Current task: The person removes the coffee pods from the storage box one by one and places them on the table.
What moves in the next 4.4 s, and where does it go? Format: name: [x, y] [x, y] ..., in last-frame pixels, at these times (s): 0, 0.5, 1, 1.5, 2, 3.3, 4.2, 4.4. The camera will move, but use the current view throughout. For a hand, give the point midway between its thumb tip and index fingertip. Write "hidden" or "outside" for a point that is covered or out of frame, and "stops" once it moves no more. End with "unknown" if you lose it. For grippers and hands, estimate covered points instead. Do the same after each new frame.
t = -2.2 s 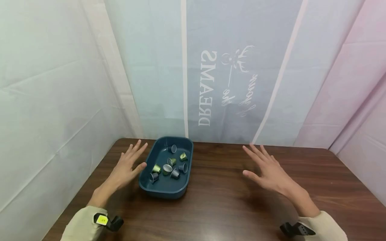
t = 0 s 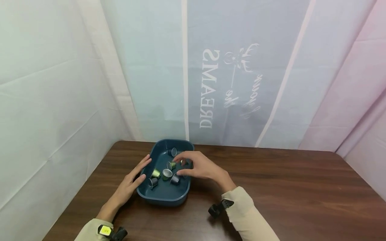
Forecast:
dark coffee pod: [175, 180] [175, 180] [175, 180] [172, 183] [172, 179] [198, 155] [207, 160] [206, 161]
right hand: [177, 170] [174, 176] [172, 183] [170, 187] [170, 188] [200, 160] [211, 164] [211, 165]

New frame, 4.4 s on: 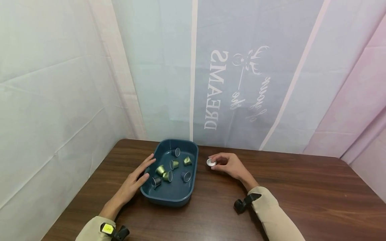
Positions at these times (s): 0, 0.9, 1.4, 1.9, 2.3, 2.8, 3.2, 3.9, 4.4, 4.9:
right hand: [215, 167] [214, 167] [217, 163] [211, 158] [198, 159] [179, 168] [171, 175] [169, 180] [167, 185] [165, 184]

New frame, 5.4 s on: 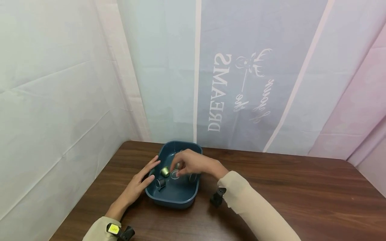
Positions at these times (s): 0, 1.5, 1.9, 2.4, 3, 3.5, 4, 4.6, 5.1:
green coffee pod: [176, 174] [217, 153] [225, 155] [228, 162] [226, 170] [226, 168] stops
right hand: [175, 176] [220, 152] [228, 155] [231, 161] stops

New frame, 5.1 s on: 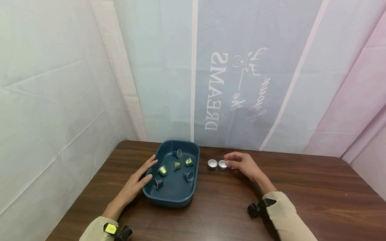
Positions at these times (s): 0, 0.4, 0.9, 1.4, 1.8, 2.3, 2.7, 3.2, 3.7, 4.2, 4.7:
dark coffee pod: [158, 183] [158, 183] [158, 183] [158, 183] [158, 183] [158, 183] [158, 183] [157, 183] [158, 186] [159, 185] [164, 176]
right hand: [229, 162] [232, 155] [215, 153] [189, 160] [176, 167] [161, 179] [160, 181] [158, 185] [157, 188] [158, 187] [164, 179]

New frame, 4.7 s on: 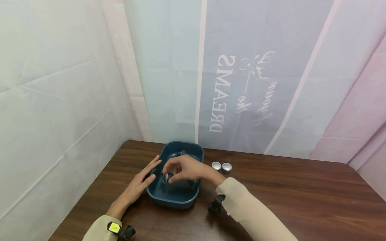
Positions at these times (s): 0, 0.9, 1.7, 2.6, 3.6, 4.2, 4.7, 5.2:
dark coffee pod: [168, 177] [184, 163] [208, 158] [233, 160] [239, 165] [238, 169] stops
right hand: [168, 180] [188, 166] [213, 161] [238, 164] [244, 170] [243, 174] stops

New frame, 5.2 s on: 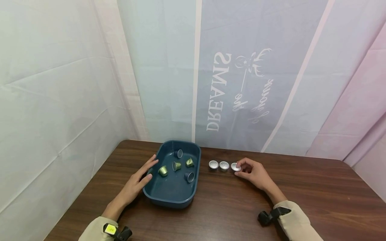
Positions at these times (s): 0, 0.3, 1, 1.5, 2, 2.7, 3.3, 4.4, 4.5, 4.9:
right hand: [240, 172] [241, 172] [241, 163] [219, 162] [195, 163] [173, 164] [165, 169] [162, 175] [162, 176] [164, 179]

